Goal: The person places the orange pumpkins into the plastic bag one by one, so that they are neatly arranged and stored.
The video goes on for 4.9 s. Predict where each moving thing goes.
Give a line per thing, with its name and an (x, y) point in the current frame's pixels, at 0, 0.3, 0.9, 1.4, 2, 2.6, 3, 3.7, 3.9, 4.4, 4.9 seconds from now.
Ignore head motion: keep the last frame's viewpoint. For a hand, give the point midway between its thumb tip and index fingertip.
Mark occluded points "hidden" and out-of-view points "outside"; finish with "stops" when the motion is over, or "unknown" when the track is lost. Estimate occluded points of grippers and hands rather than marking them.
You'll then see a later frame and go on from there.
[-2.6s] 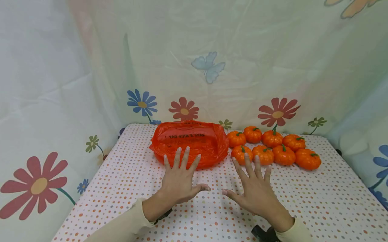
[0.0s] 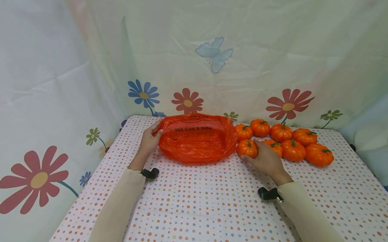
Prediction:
small orange pumpkin: (247, 149) (248, 148) (253, 140) (241, 134) (205, 129) (186, 126) (179, 129) (174, 129) (174, 129) (175, 129) (172, 131)
right hand: (257, 149) (258, 147) (264, 139) (250, 133) (214, 128) (194, 126) (190, 128) (186, 128) (185, 128) (184, 128) (189, 133)

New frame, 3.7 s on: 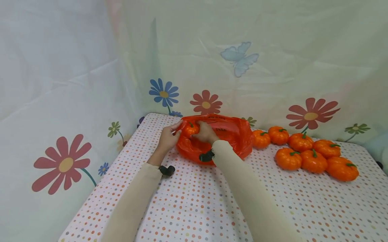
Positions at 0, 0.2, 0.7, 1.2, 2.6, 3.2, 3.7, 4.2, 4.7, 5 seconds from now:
small orange pumpkin: (260, 139) (260, 139) (260, 139) (260, 139) (259, 137) (260, 136) (263, 126) (223, 119) (209, 127) (207, 129)
right hand: (202, 129) (202, 129) (200, 128) (207, 134) (272, 137) (272, 135) (274, 125) (234, 119) (220, 127) (218, 127)

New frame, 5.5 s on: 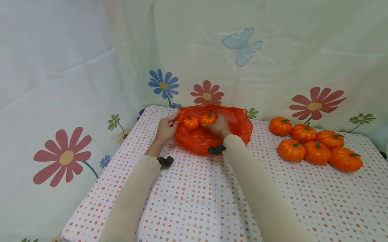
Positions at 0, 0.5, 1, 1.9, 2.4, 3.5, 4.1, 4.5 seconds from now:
small orange pumpkin: (292, 151) (292, 151) (292, 151) (292, 151) (292, 151) (285, 147) (280, 144) (279, 143)
right hand: (219, 119) (219, 120) (222, 116) (258, 130) (294, 124) (298, 143) (291, 143) (290, 143)

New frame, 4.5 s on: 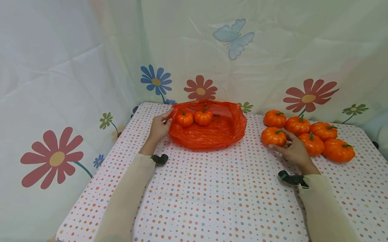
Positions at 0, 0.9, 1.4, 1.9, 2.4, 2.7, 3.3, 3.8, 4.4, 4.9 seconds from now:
small orange pumpkin: (273, 137) (235, 116) (212, 118) (221, 120) (222, 117) (222, 118) stops
right hand: (285, 136) (245, 117) (223, 118) (230, 121) (232, 117) (232, 117) (234, 117) stops

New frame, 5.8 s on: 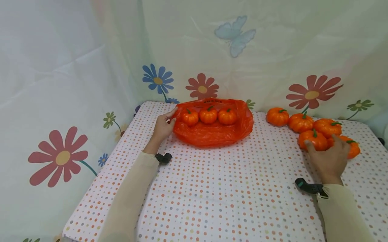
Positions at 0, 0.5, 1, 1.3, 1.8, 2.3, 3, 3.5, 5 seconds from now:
small orange pumpkin: (312, 141) (312, 140) (312, 140) (312, 140) (311, 140) (292, 126) (233, 119) (205, 116) (190, 131)
right hand: (331, 140) (326, 140) (326, 141) (326, 141) (325, 140) (304, 126) (244, 118) (214, 116) (202, 129)

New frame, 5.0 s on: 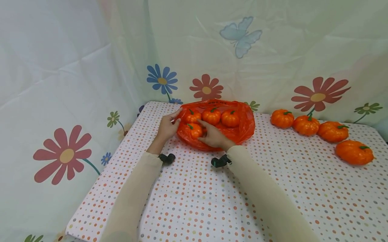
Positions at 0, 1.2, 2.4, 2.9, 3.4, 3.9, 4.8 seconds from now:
small orange pumpkin: (354, 153) hidden (344, 150) (345, 146) (320, 137) (295, 134) (218, 125)

